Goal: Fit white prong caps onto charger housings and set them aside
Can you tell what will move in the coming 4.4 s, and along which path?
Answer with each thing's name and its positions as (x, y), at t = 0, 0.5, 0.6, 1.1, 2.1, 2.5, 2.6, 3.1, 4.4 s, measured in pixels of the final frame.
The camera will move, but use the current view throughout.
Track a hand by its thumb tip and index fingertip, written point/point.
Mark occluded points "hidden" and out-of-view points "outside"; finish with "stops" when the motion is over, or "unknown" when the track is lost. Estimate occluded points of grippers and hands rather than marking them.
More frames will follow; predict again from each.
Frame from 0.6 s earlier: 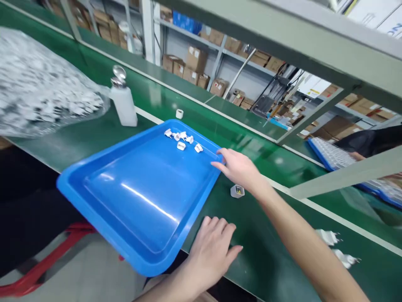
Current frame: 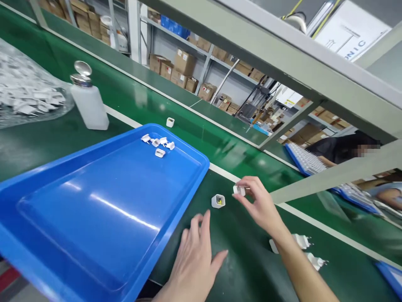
white charger housing: (218, 201) (227, 233) (228, 237) (223, 243) (223, 251) (222, 251) (223, 253) (224, 259) hidden
white prong cap: (239, 190) (237, 232) (238, 233) (242, 230) (235, 251) (226, 253) (227, 254) (228, 262) hidden
left hand: (215, 237)/(212, 209) (221, 238)/(224, 220) (226, 241)/(228, 226) (222, 246)/(227, 235) (214, 254)/(228, 230) (218, 253)/(226, 239) (217, 253)/(227, 241) (215, 251)/(227, 238) (227, 246)/(227, 225)
right hand: (235, 189)/(235, 184) (239, 236)/(234, 231) (241, 238)/(236, 235) (246, 227)/(246, 227) (236, 249)/(232, 245) (231, 249)/(224, 246) (231, 247)/(223, 245) (231, 248)/(224, 251) (245, 196)/(244, 189)

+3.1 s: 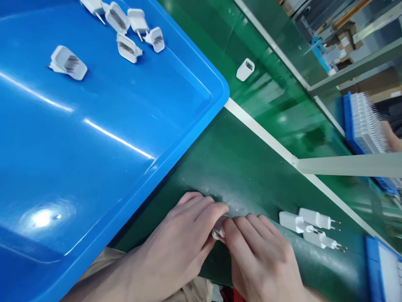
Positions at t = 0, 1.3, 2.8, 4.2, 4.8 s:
white charger housing: (218, 230) hidden (290, 201) stops
white prong cap: (221, 231) hidden (303, 204) stops
white charger housing: (245, 70) (245, 70) (213, 206) (216, 215) (216, 233)
white prong cap: (68, 64) (68, 64) (68, 64) (239, 223) (233, 235)
left hand: (208, 225)/(230, 219) (228, 233)/(235, 204) (210, 213)/(207, 208) (211, 215)/(218, 212) (215, 231)/(213, 223)
right hand: (233, 233)/(221, 231) (298, 173)/(295, 156) (24, 83)/(14, 37) (236, 229)/(239, 226) (228, 240)/(231, 231)

